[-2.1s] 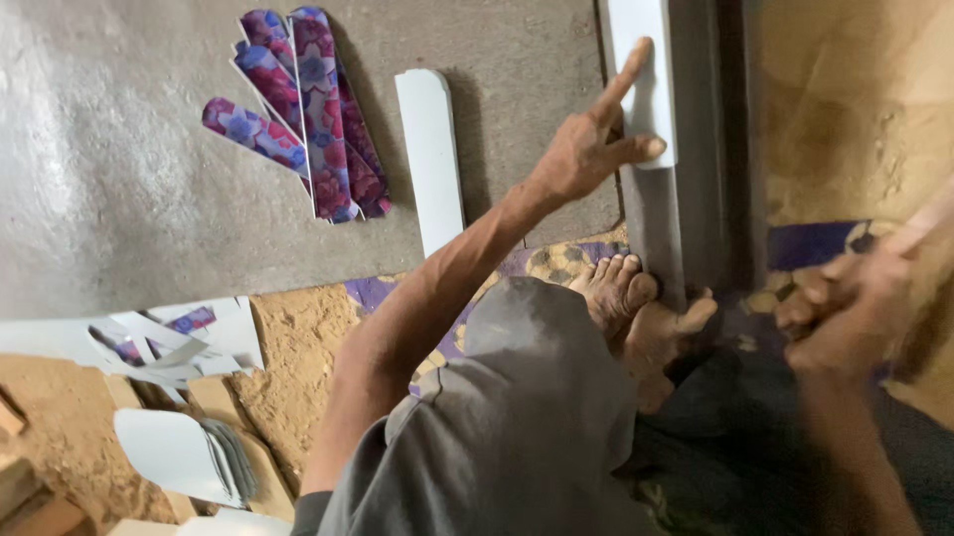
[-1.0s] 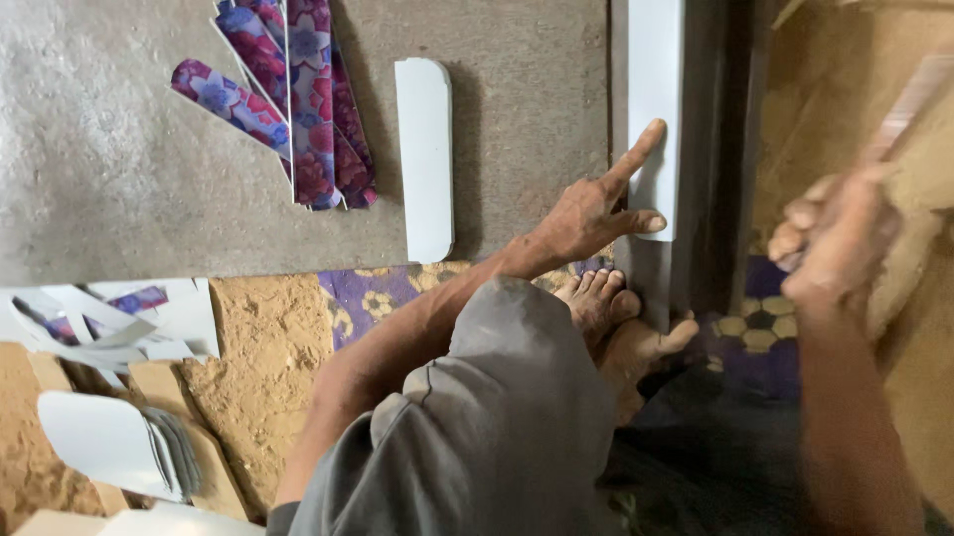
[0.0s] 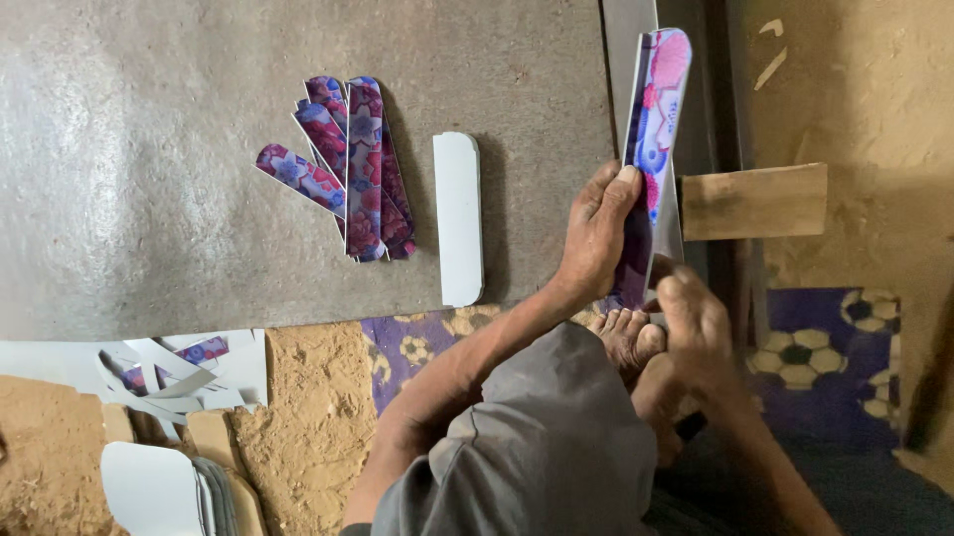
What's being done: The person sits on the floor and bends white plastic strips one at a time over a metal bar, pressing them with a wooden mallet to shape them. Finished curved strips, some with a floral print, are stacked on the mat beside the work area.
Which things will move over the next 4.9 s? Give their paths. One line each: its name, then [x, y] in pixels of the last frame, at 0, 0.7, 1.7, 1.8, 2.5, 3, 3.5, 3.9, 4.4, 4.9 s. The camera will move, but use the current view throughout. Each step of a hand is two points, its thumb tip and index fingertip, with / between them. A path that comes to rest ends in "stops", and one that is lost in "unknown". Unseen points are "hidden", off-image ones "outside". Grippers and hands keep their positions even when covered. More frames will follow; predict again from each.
floral and white strip: [653, 164] [609, 176] [582, 202] [585, 201] [526, 165] [402, 120] stops
nested floral and white strips: [653, 164] [610, 177] [588, 202] [591, 201] [488, 163] [539, 132] [594, 171] [586, 172] [585, 168] [602, 172]
left hand: [631, 173]/[646, 189] [597, 157]/[614, 198] [569, 185]/[598, 210] [567, 187]/[597, 203] [503, 226]/[515, 223] [539, 211]/[543, 189] [560, 187]/[592, 185] [571, 161]/[594, 196] [568, 154]/[593, 189] [595, 256]/[584, 192]
right hand: [672, 280]/[653, 269] [621, 277]/[602, 277] [603, 299]/[596, 287] [605, 298]/[599, 285] [561, 247]/[551, 243] [551, 265]/[573, 216] [593, 282]/[595, 245] [596, 283]/[590, 262] [601, 274]/[595, 257] [623, 281]/[624, 246]

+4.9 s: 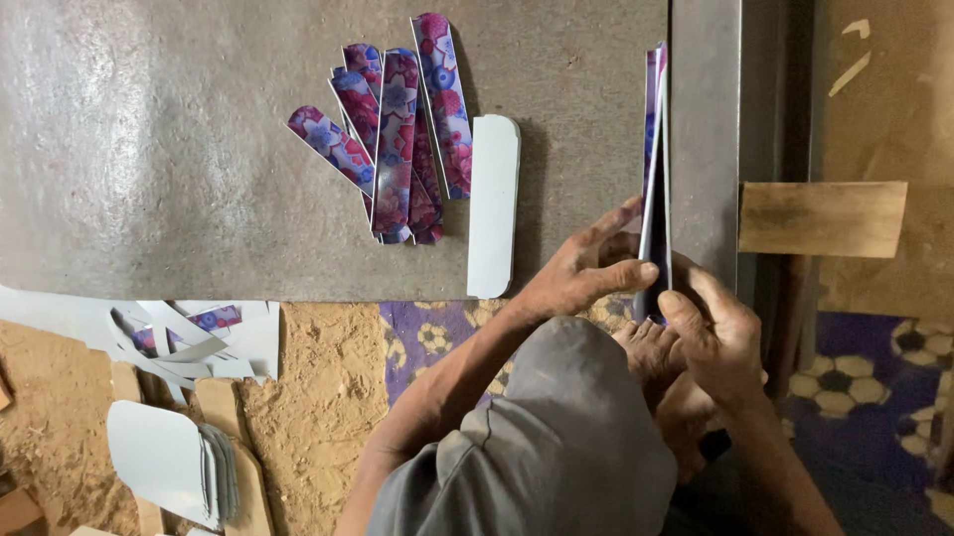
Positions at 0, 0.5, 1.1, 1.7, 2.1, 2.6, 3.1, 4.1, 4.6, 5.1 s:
nested floral and white strips: [656, 179] [568, 165] [434, 99] stops
white strip with floral back: [493, 205] [493, 205] [492, 194] [478, 193] [466, 196] [470, 193] [503, 178] [885, 337] [766, 147] [681, 140]
left hand: [645, 268]/[634, 198] [556, 211]/[579, 198] [522, 255]/[478, 219] [497, 253]/[450, 207] [490, 249]/[434, 201] [496, 248]/[438, 204] [504, 223]/[506, 221] [869, 386]/[930, 322] [779, 117]/[825, 142] [708, 252]/[695, 227]
right hand: [670, 297]/[672, 260] [592, 253]/[598, 221] [691, 324]/[702, 304] [716, 337]/[715, 314] [715, 334]/[717, 310] [715, 332]/[714, 309] [701, 323]/[710, 296] [728, 251]/[789, 231] [788, 283]/[776, 270] [730, 280]/[737, 257]

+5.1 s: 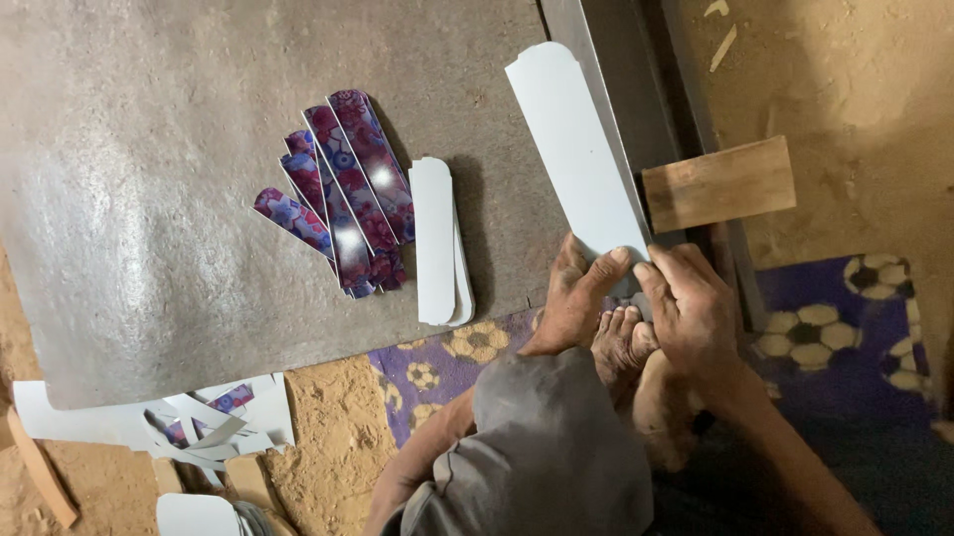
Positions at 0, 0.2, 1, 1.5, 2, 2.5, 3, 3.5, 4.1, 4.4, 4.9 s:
wooden mallet: [718, 186] [718, 186] [767, 141] [816, 113] [916, 372] [902, 284] [797, 143] [746, 196] [840, 151] [818, 131] [773, 134]
white strip with floral back: [577, 156] [510, 140] [582, 105] [584, 108] [586, 110] [586, 109] [592, 125] [624, 251] stops
left hand: [620, 250]/[614, 228] [562, 199]/[540, 182] [609, 175]/[599, 159] [611, 177]/[598, 157] [609, 176]/[599, 160] [610, 176]/[603, 159] [619, 198]/[612, 183] [642, 322]/[652, 321] [615, 174]/[620, 167] [612, 178]/[611, 167] [610, 176]/[610, 162]
right hand: [644, 272]/[650, 249] [755, 306]/[768, 287] [781, 321]/[774, 333] [794, 297]/[791, 319] outside/[910, 333] [905, 310]/[806, 318] [797, 298]/[801, 323] [769, 340]/[786, 369] [808, 308]/[767, 335] [804, 300]/[773, 329] [779, 314]/[781, 336]

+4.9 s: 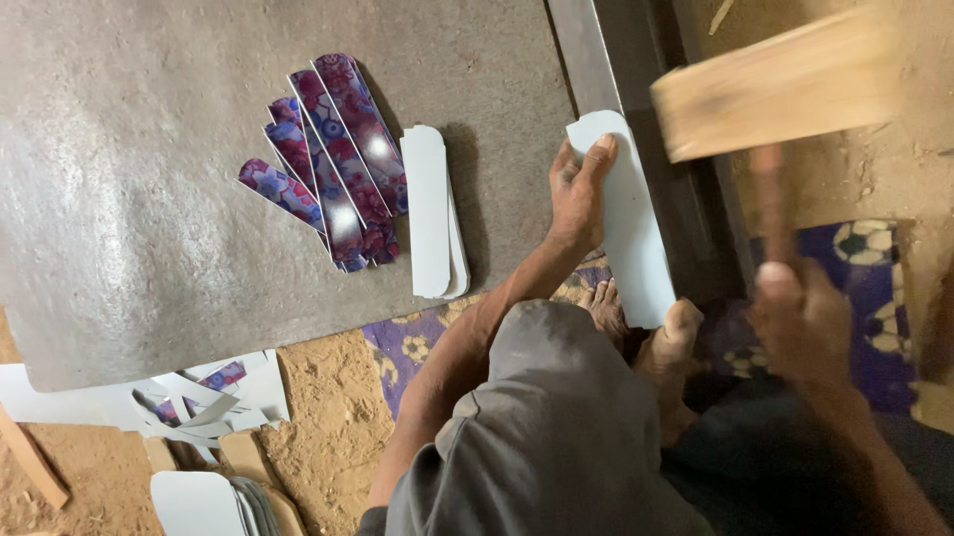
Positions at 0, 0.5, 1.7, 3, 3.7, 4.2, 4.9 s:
wooden mallet: [772, 97] hidden [861, 102] [720, 197] [867, 284] [822, 177] [834, 108]
white strip with floral back: [625, 219] [626, 218] [615, 186] [601, 146] stops
left hand: [608, 142]/[608, 128] [608, 144]/[606, 133] [640, 233]/[602, 152] [627, 197]/[589, 114] [638, 208]/[593, 116] stops
right hand: [772, 278]/[773, 301] [943, 382]/[885, 361] [819, 291]/[796, 300] [759, 335]/[779, 353] [863, 271]/[808, 279] [803, 328]/[781, 358] [756, 191]/[743, 201]

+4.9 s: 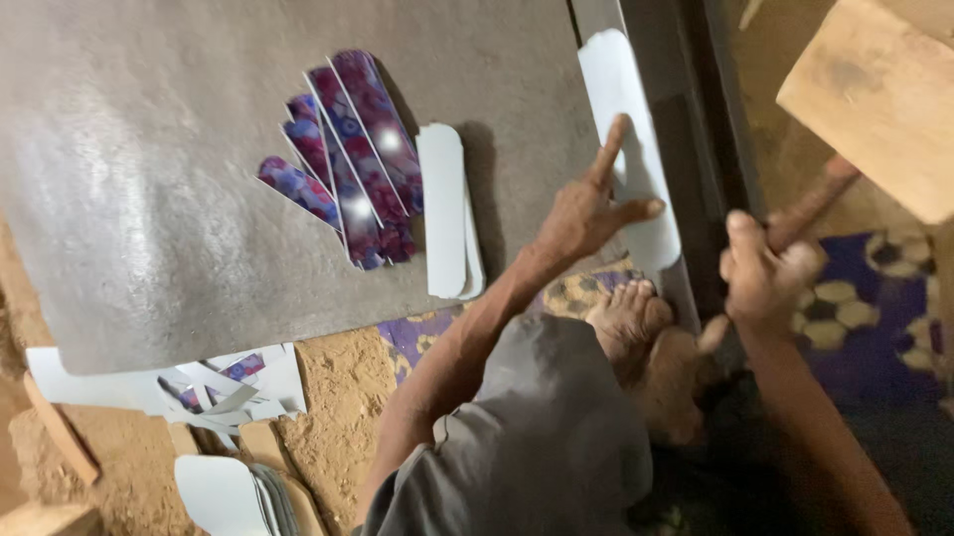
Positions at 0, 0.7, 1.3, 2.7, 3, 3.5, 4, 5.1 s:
wooden mallet: [879, 112] [876, 105] [825, 105] hidden [908, 333] [794, 171] [897, 302] [753, 193]
white strip with floral back: [629, 149] [630, 147] [630, 159] [625, 147] [638, 201] [645, 237] [652, 255] [591, 246]
left hand: [660, 212]/[617, 115] [656, 211]/[614, 122] [658, 225]/[616, 135] [621, 132]/[626, 141] [636, 185]/[640, 187] [647, 226]/[650, 227] [651, 241]/[655, 244] [613, 239]/[628, 208]
right hand: [790, 197]/[775, 207] [798, 223]/[816, 228] [805, 260]/[781, 273] outside/[887, 363] [849, 314]/[796, 337] [846, 288]/[804, 316] [902, 279]/[846, 289] [686, 234]/[690, 229]

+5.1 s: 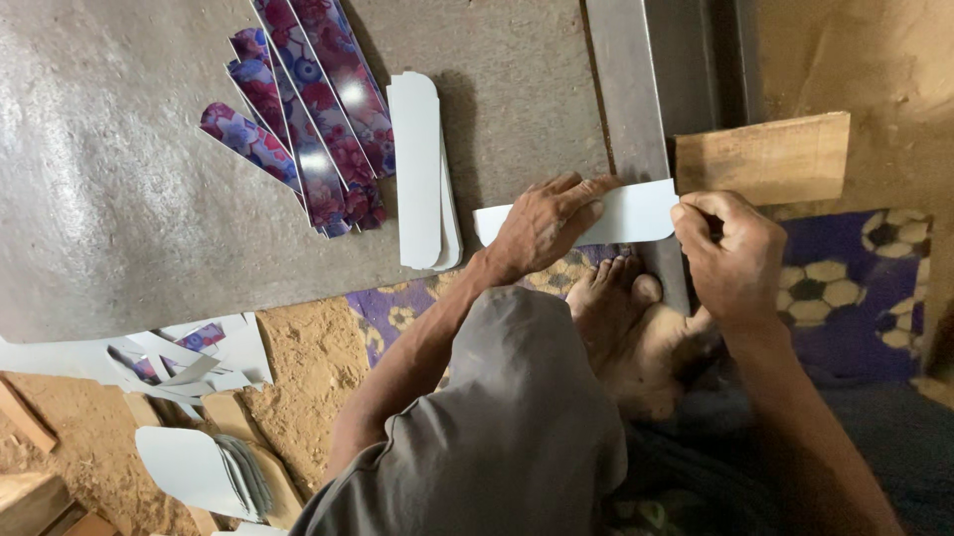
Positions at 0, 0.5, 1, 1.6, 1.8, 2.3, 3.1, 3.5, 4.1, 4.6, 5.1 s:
wooden mallet: [760, 162] [760, 162] [763, 153] [909, 145] [890, 150] [836, 164] [757, 184] [757, 184] [757, 184] [839, 137] [839, 125]
white strip with floral back: [578, 216] [576, 218] [575, 216] [569, 220] [568, 219] [571, 219] [553, 187] [617, 228] [563, 192] [548, 163] [552, 168]
left hand: [602, 209]/[620, 175] [655, 258]/[649, 165] [653, 252]/[652, 166] [655, 255]/[652, 169] [654, 257]/[651, 170] [648, 257]/[646, 170] [487, 120]/[470, 58] [474, 201]/[483, 185] [623, 163]/[637, 128] [618, 144]/[629, 107] [623, 148]/[632, 109]
right hand: [682, 207]/[686, 201] [721, 234]/[728, 212] [758, 312]/[735, 332] [854, 337]/[805, 349] [897, 387]/[845, 387] [847, 392]/[815, 389] [713, 329]/[760, 291] [733, 257]/[738, 237] [740, 282]/[763, 258] [802, 302]/[780, 321] [846, 294]/[805, 304]

